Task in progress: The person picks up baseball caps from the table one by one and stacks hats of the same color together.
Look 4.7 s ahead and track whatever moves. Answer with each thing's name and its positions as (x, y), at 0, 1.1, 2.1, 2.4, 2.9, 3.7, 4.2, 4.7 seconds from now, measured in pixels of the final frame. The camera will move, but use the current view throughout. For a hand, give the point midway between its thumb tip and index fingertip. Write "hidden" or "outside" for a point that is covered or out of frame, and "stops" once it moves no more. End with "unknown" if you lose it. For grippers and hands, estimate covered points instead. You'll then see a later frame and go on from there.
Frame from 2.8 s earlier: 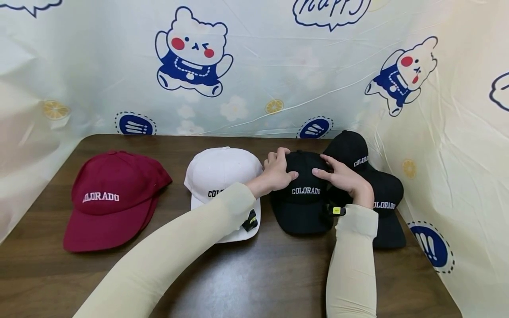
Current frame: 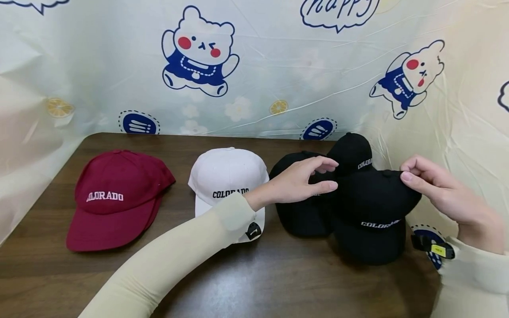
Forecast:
black Colorado baseball cap: (372, 215) (331, 224) (332, 203) (325, 201) (321, 197) (312, 195) stops
left hand: (329, 175) (319, 194) (313, 164) (308, 161) (304, 160) (292, 160) (291, 163) (291, 165)
right hand: (397, 178) (351, 184) (351, 161) (346, 162) (339, 161) (328, 163) (325, 162) (323, 161)

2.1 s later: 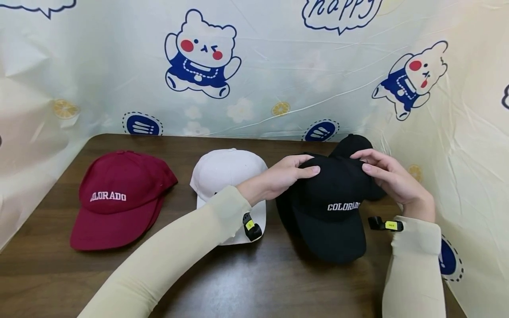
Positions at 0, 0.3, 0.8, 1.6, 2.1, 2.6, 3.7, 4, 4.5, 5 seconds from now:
black Colorado baseball cap: (332, 205) (326, 202) (322, 199) (313, 196) (312, 195) (311, 195) (309, 193) (300, 195) stops
black Colorado baseball cap: (355, 148) (355, 148) (355, 148) (355, 148) (355, 148) (355, 148) (355, 148) (355, 148) (357, 167) (356, 172)
left hand: (314, 165) (310, 162) (305, 162) (293, 161) (292, 165) (292, 167) (291, 162) (295, 161) (292, 166) (286, 167)
right hand: (352, 162) (348, 163) (341, 162) (330, 164) (326, 164) (324, 163) (336, 156) (353, 142) (349, 136) (352, 141)

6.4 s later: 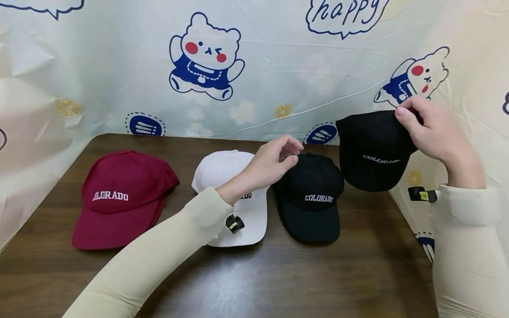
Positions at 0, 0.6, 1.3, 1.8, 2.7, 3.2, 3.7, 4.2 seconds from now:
black Colorado baseball cap: (375, 149) (351, 190) (324, 212) (329, 214) (323, 201) (317, 200) (314, 199) hidden
left hand: (292, 153) (317, 154) (311, 188) (310, 177) (300, 168) (295, 166) (292, 168) unknown
right hand: (393, 113) (365, 146) (337, 175) (355, 177) (340, 169) (334, 170) (334, 170) unknown

